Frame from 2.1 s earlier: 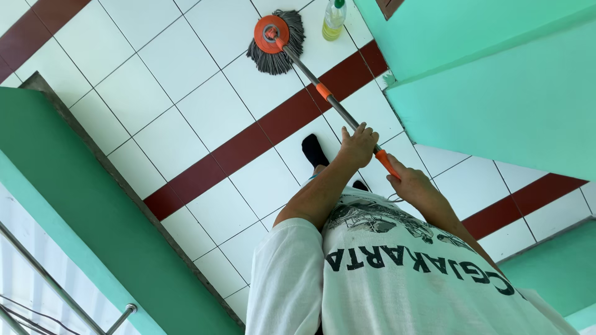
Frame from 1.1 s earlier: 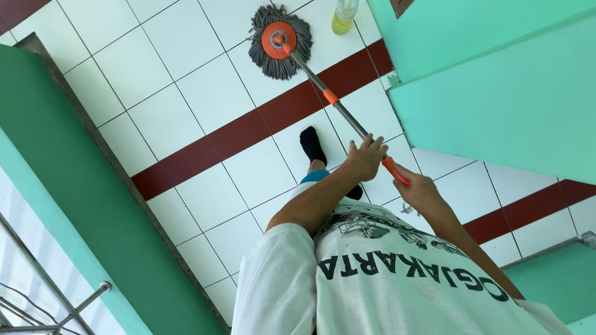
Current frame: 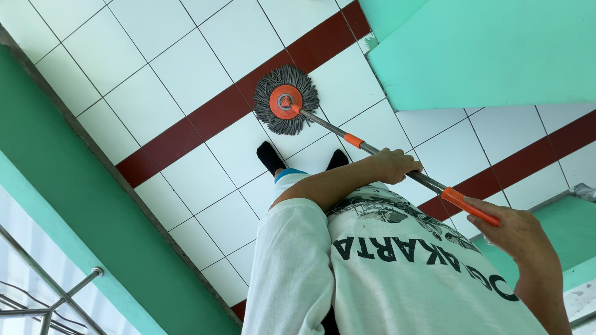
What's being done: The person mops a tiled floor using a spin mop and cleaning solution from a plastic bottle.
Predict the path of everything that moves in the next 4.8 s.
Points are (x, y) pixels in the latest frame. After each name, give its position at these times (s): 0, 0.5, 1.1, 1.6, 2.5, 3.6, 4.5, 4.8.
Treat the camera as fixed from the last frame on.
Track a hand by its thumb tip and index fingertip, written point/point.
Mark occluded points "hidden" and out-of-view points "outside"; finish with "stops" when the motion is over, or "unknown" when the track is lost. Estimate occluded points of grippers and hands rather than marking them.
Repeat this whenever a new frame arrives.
orange spin mop with gray strands: (353, 140) (252, 89) (193, 86) (197, 94) outside outside outside outside
left hand: (405, 176)/(418, 174) (303, 122)/(312, 109) (245, 121)/(260, 109) (253, 123)/(264, 118) (116, 14)/outside outside (216, 42)/(246, 28) (217, 33)/(240, 23)
right hand: (472, 220)/(472, 207) (340, 146)/(338, 131) (276, 149)/(277, 129) (281, 156)/(287, 142) (116, 9)/outside outside (239, 61)/(250, 52) (237, 70)/(250, 61)

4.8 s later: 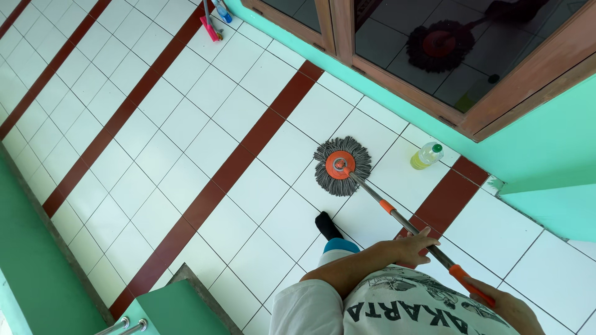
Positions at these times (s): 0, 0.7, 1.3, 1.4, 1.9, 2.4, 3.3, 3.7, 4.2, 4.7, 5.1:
orange spin mop with gray strands: (386, 207) (289, 92) (313, 110) (335, 125) (423, 217) (369, 144) (290, 63) (282, 22) (275, 46) (251, 37) (250, 64)
plastic bottle of yellow cleaner: (426, 156) (426, 156) (426, 156) (426, 156) (426, 156) (426, 156) (426, 156) (426, 156) (424, 155) (389, 125) (299, 58)
left hand: (430, 264)/(441, 246) (330, 152)/(329, 129) (351, 170)/(357, 144) (369, 187)/(380, 163) (462, 287)/(477, 290) (407, 202)/(414, 195) (322, 129)/(319, 120) (264, 71)/(267, 87) (253, 85)/(262, 106) (290, 82)/(279, 83) (297, 102)/(294, 89)
right hand: (461, 292)/(459, 275) (332, 147)/(331, 139) (368, 170)/(366, 159) (394, 195)/(393, 182) outside (437, 237)/(443, 224) (316, 134)/(320, 128) (407, 141)/(418, 133) (416, 137)/(427, 131) (381, 107)/(385, 98) (294, 42)/(292, 27)

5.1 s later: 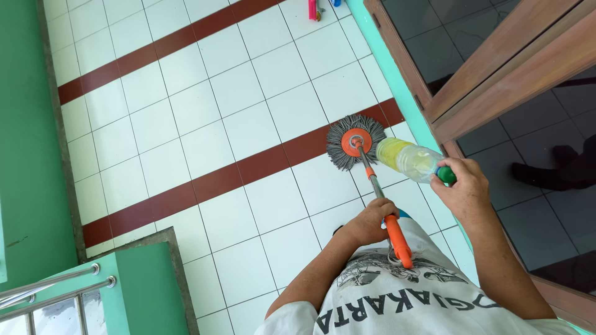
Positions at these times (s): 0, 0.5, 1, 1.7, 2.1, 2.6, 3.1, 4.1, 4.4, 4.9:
orange spin mop with gray strands: (370, 172) (360, 153) (331, 64) (318, 51) (309, 25) (247, 19) (258, 51) hidden hidden (272, 19)
plastic bottle of yellow cleaner: (412, 160) (347, 159) (328, 124) (310, 121) (278, 106) (279, 54) (294, 36) (353, 27) (352, 18) (358, 19)
left hand: (392, 232)/(397, 218) (351, 180)/(325, 136) (331, 110)/(314, 105) (305, 98)/(299, 107) (278, 90)/(265, 91) (272, 47)/(252, 31) (278, 30)/(263, 13) unknown
right hand: (432, 177)/(441, 163) (348, 135)/(343, 120) (389, 81)/(345, 100) (371, 27)/(356, 53) outside (220, 2)/(216, 1) outside (355, 16)/(357, 9) (356, 6)/outside (361, 31)/(365, 26)

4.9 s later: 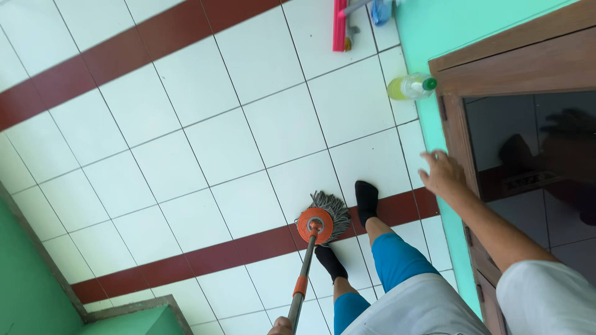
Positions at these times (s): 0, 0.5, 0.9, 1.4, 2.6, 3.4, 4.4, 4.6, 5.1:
orange spin mop with gray strands: (301, 286) outside outside outside outside (308, 318) outside (397, 331) (307, 265)
left hand: (284, 333)/(304, 333) outside outside outside outside outside outside outside outside/(365, 317)
right hand: (421, 171)/(427, 155) outside outside outside outside outside outside outside (371, 333)/(369, 307)

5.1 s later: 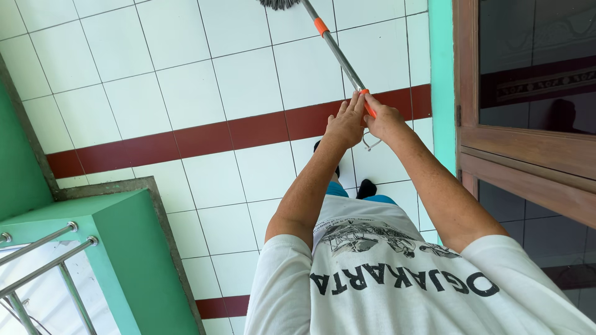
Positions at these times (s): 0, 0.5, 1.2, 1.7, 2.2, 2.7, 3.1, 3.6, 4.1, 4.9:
orange spin mop with gray strands: (321, 26) (377, 149) (354, 146) (221, 32) (255, 75) (350, 183) (304, 155) (132, 76) (164, 114) (188, 166)
left hand: (360, 128)/(365, 94) (406, 203)/(431, 188) (393, 193)/(409, 183) (287, 111)/(286, 79) (302, 140)/(313, 115) (372, 212)/(396, 207) (328, 185)/(348, 177) (205, 134)/(204, 106) (217, 161)/(225, 141) (221, 195)/(235, 184)
right hand: (367, 119)/(369, 93) (451, 254)/(447, 225) (439, 239)/(436, 216) (296, 110)/(291, 86) (329, 157)/(326, 132) (468, 291)/(467, 263) (411, 247)/(408, 223) (205, 143)/(201, 119) (235, 186)/(233, 162) (263, 242)/(262, 219)

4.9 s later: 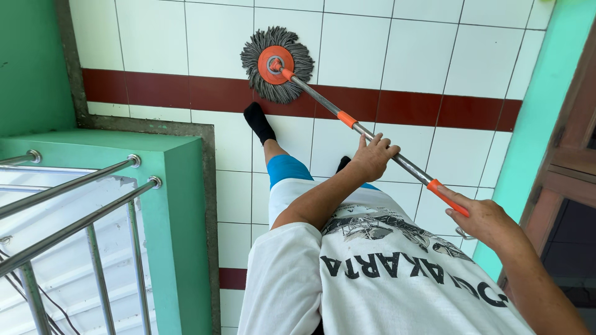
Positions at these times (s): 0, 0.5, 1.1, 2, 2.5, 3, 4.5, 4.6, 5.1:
orange spin mop with gray strands: (346, 119) outside (217, 44) (323, 127) (277, 21) outside outside outside outside
left hand: (380, 158)/(397, 150) (246, 71)/(247, 41) (274, 109)/(292, 85) (336, 188)/(347, 194) (281, 72)/(299, 72) outside outside outside outside
right hand: (447, 214)/(440, 190) (255, 77)/(247, 50) (303, 124)/(300, 102) (355, 240)/(363, 221) (308, 141)/(320, 125) (262, 29)/(280, 15) outside outside outside

